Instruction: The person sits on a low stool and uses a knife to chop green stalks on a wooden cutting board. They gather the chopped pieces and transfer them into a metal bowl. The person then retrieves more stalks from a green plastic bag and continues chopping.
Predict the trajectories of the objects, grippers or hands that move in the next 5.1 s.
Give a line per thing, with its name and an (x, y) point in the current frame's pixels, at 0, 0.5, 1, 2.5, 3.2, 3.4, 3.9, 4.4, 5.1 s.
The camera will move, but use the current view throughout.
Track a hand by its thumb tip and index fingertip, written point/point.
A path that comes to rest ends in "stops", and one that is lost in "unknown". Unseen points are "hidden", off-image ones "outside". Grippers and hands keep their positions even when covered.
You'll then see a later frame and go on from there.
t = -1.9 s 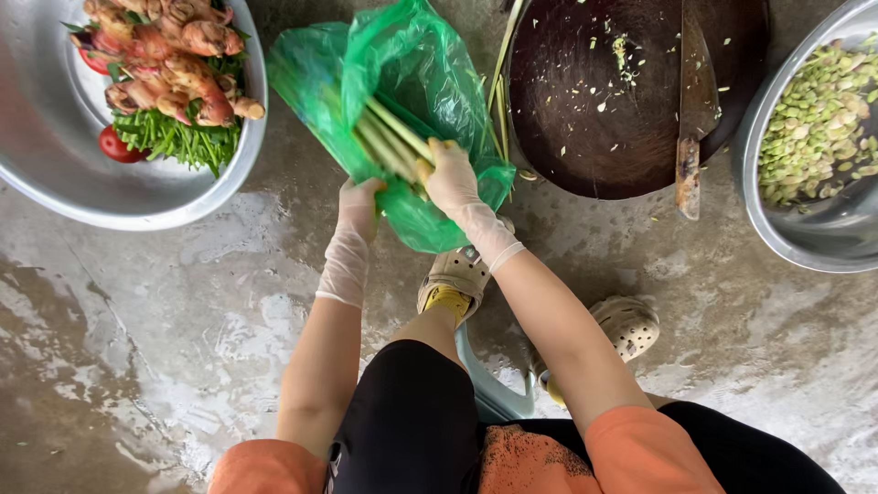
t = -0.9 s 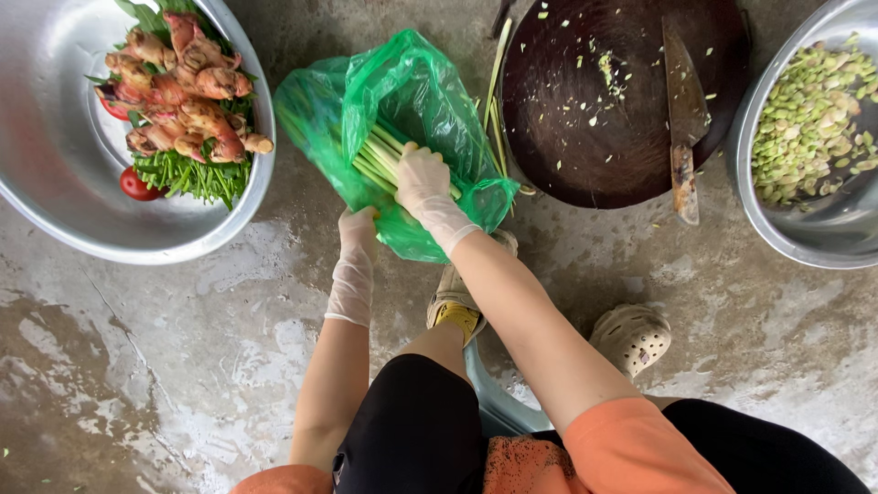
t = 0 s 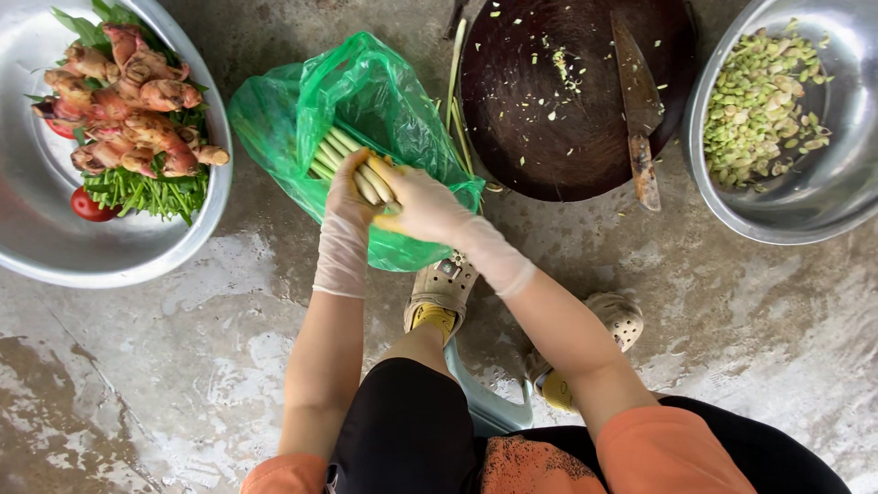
bunch of lemongrass stalks: (359, 170) (515, 208) (556, 168) (576, 135) (578, 157) (616, 158) outside outside (846, 323)
left hand: (359, 139)/(380, 146) (529, 178)/(549, 206) (553, 160)/(542, 142) (366, 184)/(377, 169) (350, 202)/(352, 199) (407, 150)/(399, 125) outside outside outside
right hand: (381, 222)/(377, 163) (525, 166)/(532, 132) (536, 209)/(533, 207) (556, 163)/(564, 155) (557, 180)/(561, 177) (590, 191)/(592, 175) outside outside outside

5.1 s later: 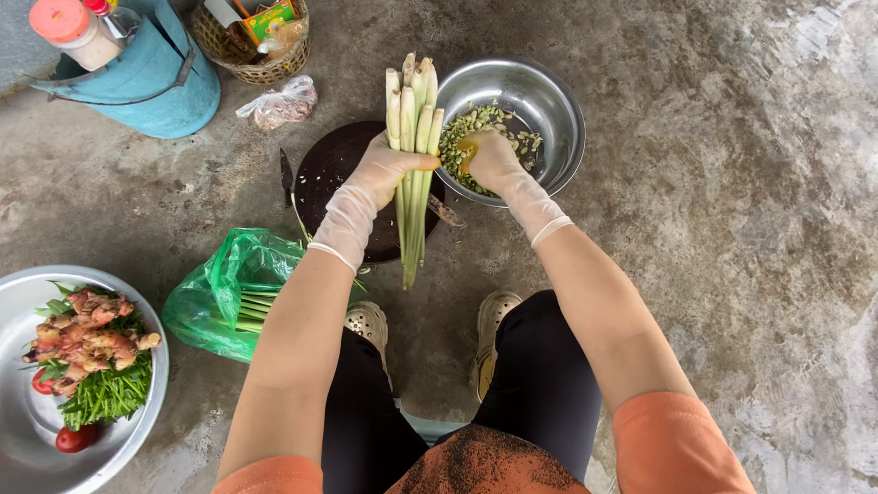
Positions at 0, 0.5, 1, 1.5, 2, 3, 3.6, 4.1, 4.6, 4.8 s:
bunch of lemongrass stalks: (413, 165) (411, 166) (408, 156) (400, 152) (405, 157) (380, 125) (378, 127) (351, 137) (365, 216) (354, 221)
left hand: (436, 161)/(431, 136) (436, 165)/(431, 130) (431, 153)/(424, 129) (427, 154)/(415, 121) (427, 162)/(422, 130) (390, 153)/(372, 125) (397, 149)/(374, 109) (367, 117)/(345, 110) (366, 207)/(360, 226) (370, 214)/(364, 221)
right hand: (469, 147)/(458, 136) (432, 63)/(421, 46) (416, 106)/(423, 98) (409, 116)/(421, 94) (428, 64)/(445, 26) (404, 110)/(409, 100) (412, 81)/(415, 58) (380, 192)/(392, 172) (356, 232)/(357, 240) (342, 241)/(348, 246)

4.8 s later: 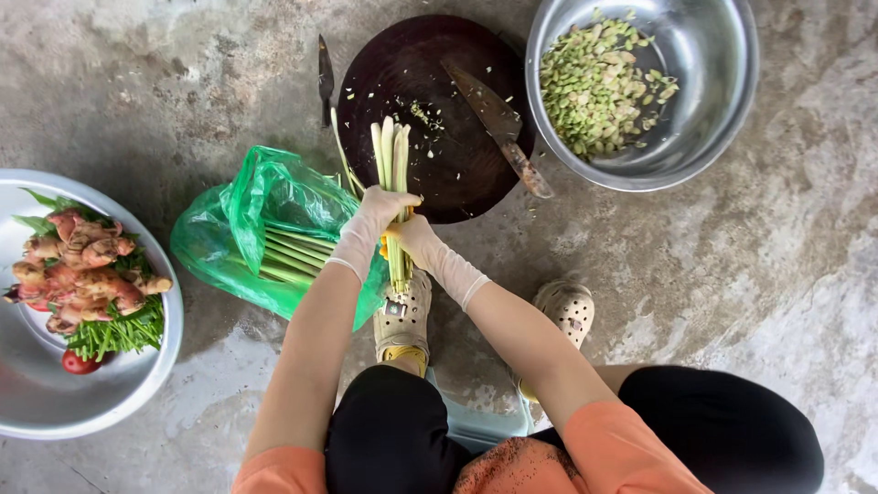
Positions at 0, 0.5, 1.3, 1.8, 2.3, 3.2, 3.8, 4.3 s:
bunch of lemongrass stalks: (395, 203) (393, 175) (388, 176) (393, 178) (395, 180) (389, 186) stops
large knife with wooden handle: (498, 123) (498, 123) (498, 123) (498, 123) (505, 133) (427, 161) (419, 159) (415, 158)
left hand: (417, 200)/(406, 201) (409, 195)/(381, 174) (412, 190)/(371, 143) (413, 196)/(376, 147) (398, 184)/(375, 162) (397, 188)/(369, 174) (402, 197)/(367, 175) (405, 200)/(370, 175)
right hand: (378, 230)/(383, 233) (407, 153)/(415, 161) (419, 165)/(423, 153) (421, 167)/(423, 157) (508, 168)/(517, 132) (443, 181)/(444, 174) (430, 173)/(435, 169) (426, 176)/(430, 170)

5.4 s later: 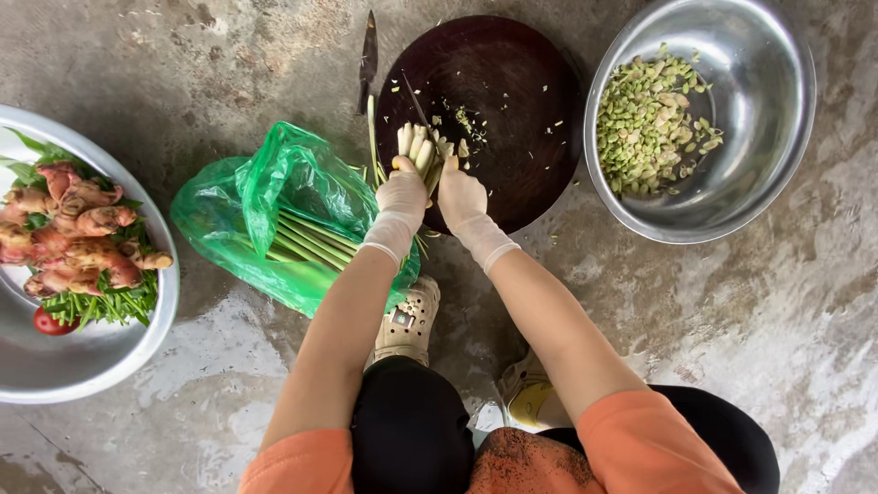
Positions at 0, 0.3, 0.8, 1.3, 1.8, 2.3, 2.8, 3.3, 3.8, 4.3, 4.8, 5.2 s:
large knife with wooden handle: (435, 137) (439, 143) (456, 164) (449, 157) (442, 156) (441, 149) (454, 154) (441, 124) (453, 162) (446, 165) (445, 180) (437, 147)
left hand: (428, 199)/(390, 163) (431, 203)/(389, 159) (424, 196)/(393, 159) (427, 202)/(391, 162) (423, 191)/(414, 142) (425, 202)/(392, 160) (425, 202)/(393, 158) (425, 194)/(399, 158) (415, 182)/(395, 157) (414, 185)/(394, 157) (407, 186)/(406, 145) (429, 205)/(401, 168)
right hand: (451, 183)/(456, 158) (453, 179)/(457, 169) (475, 191)/(476, 183) (464, 189)/(464, 177) (455, 183)/(456, 173) (453, 179)/(459, 166) (471, 187)/(470, 184) (453, 169)/(457, 157) (467, 194)/(472, 183) (462, 197)/(463, 184) (464, 195)/(465, 166) (453, 180)/(453, 171)

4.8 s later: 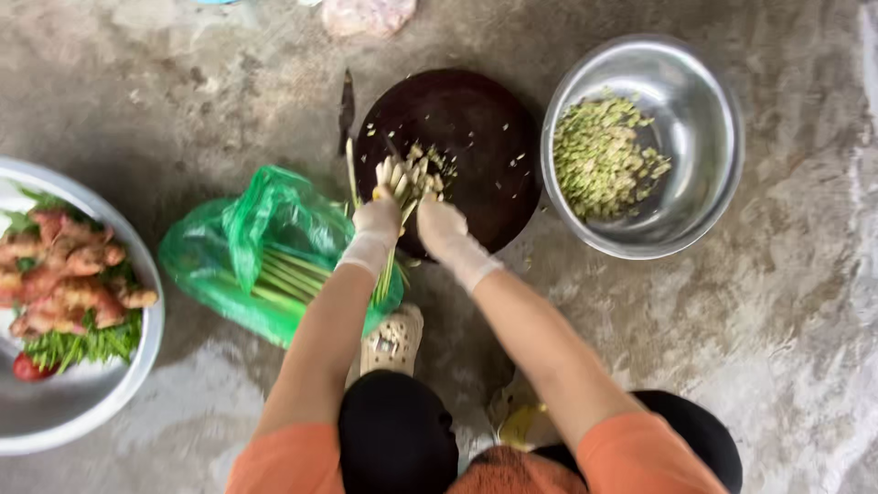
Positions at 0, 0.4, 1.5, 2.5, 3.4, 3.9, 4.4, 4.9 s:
bunch of lemongrass stalks: (387, 209) (388, 201) (390, 190) (409, 181) (386, 203) (380, 209) (378, 206) (378, 201)
large knife with wooden handle: (413, 187) (407, 160) (484, 161) (488, 150) (488, 150) (483, 156) (423, 184) (416, 168)
left hand: (382, 200)/(380, 163) (403, 217)/(376, 184) (405, 211)/(377, 178) (440, 186)/(410, 169) (392, 214)/(375, 194) (380, 213)/(366, 201) stops
right hand: (432, 200)/(432, 175) (423, 190)/(423, 182) (477, 197)/(491, 173) (376, 216)/(394, 210) (406, 157)/(419, 160) (479, 191)/(493, 163) (443, 222)/(450, 217) (435, 198)/(436, 200)

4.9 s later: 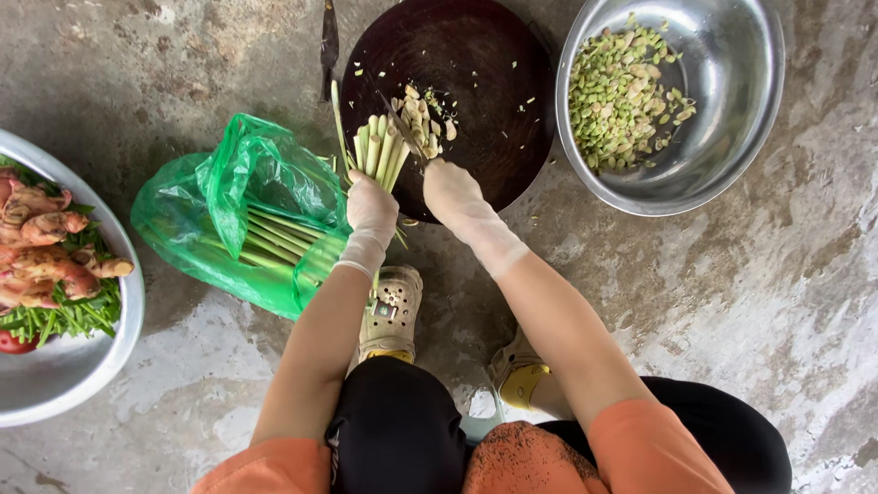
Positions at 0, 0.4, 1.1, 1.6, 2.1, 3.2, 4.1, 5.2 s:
large knife with wooden handle: (416, 148) (409, 134) (415, 158) (401, 129) (404, 150) (400, 143) (397, 153) (393, 147)
right hand: (437, 180)/(439, 181) (427, 180)/(430, 177) (434, 193)/(438, 187) (418, 172)/(424, 157) (420, 178)/(423, 176) (416, 177)/(417, 164) (417, 184)/(420, 170) (405, 180)/(415, 173)

